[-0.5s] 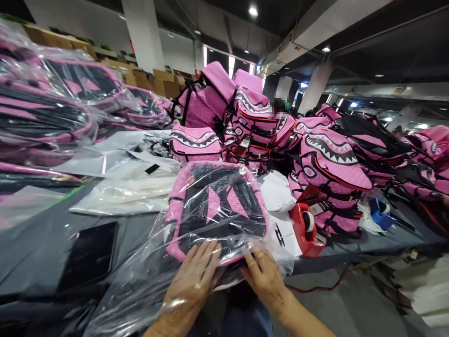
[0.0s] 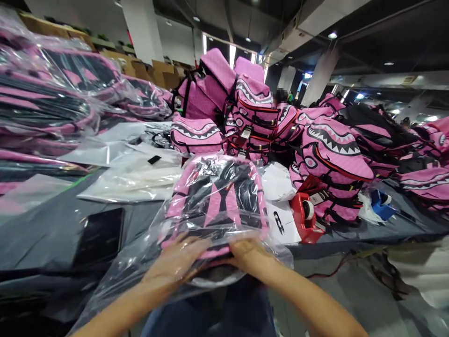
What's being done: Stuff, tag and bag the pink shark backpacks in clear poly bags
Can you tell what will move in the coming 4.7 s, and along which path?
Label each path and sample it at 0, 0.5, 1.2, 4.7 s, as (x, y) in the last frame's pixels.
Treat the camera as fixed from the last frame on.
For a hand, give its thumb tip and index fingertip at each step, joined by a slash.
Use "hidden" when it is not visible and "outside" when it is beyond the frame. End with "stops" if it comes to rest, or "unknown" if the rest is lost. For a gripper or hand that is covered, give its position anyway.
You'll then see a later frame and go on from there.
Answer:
pink shark backpack: (216, 208) (218, 198) stops
clear poly bag: (207, 227) (206, 211) (197, 217) (219, 222)
right hand: (218, 249)/(228, 242) (229, 256)/(231, 233) (273, 266)/(267, 264) (297, 269)/(295, 269)

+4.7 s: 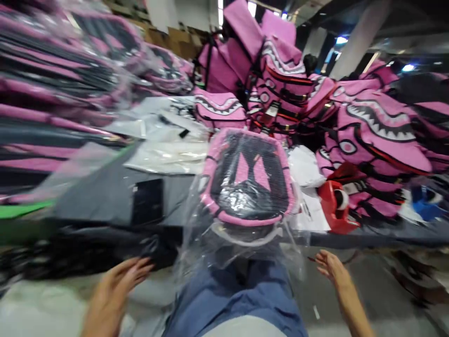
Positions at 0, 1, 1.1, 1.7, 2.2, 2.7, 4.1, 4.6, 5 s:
clear poly bag: (244, 204) (250, 211) (250, 212) (246, 210) (235, 201) (237, 198) stops
right hand: (324, 259)/(318, 259) (308, 239)/(309, 246) (309, 239)/(310, 246) (316, 243)/(317, 239) (327, 245)/(322, 254) (320, 224)/(312, 225) (355, 220)/(352, 224) (347, 213)/(350, 221) (337, 229)/(343, 243)

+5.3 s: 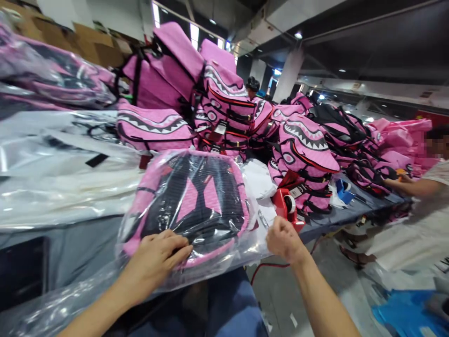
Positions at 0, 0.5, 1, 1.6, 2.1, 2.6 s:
clear poly bag: (189, 223) (185, 222) (192, 221) (198, 221) (192, 220) (192, 223)
left hand: (193, 244)/(185, 262) (192, 244)/(184, 263) (148, 261)/(146, 262) (152, 254)/(144, 263) (149, 254)/(146, 257) (146, 260)/(146, 258)
right hand: (279, 233)/(279, 237) (227, 230)/(236, 221) (211, 258)/(226, 240) (303, 215)/(302, 220) (301, 213)/(303, 219) (308, 227)/(307, 244)

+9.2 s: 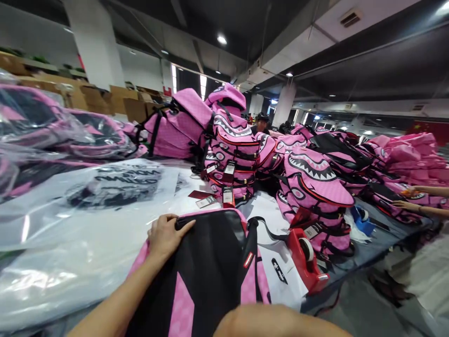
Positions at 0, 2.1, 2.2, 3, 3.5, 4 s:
pink shark backpack: (207, 276) (198, 266) (200, 265) (206, 284) (207, 295) (207, 276)
right hand: outside (219, 229)/(217, 212) (218, 229)/(217, 212) (217, 236)/(219, 221) (218, 231)/(218, 226) (226, 217)/(223, 211)

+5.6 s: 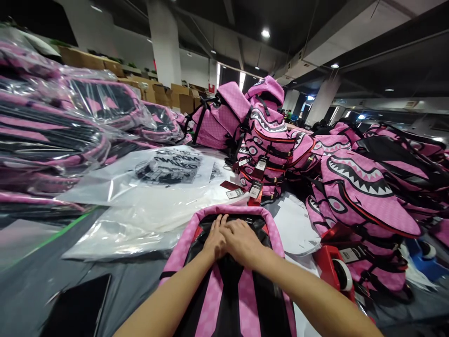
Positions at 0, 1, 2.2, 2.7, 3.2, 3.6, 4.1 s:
pink shark backpack: (228, 276) (226, 301) (231, 259) (240, 243) (246, 231) (240, 235) (228, 297)
clear poly bag with black print: (151, 176) (151, 176) (151, 176) (148, 174) (145, 175) (156, 172) (171, 226)
left hand: (236, 232)/(237, 219) (243, 316)/(244, 310) (238, 271)/(236, 244) unknown
right hand: (218, 249)/(215, 236) outside (220, 241)/(220, 243) (160, 199)/(164, 197) (179, 170)/(179, 174) (212, 123)/(212, 129) (247, 243)/(247, 247)

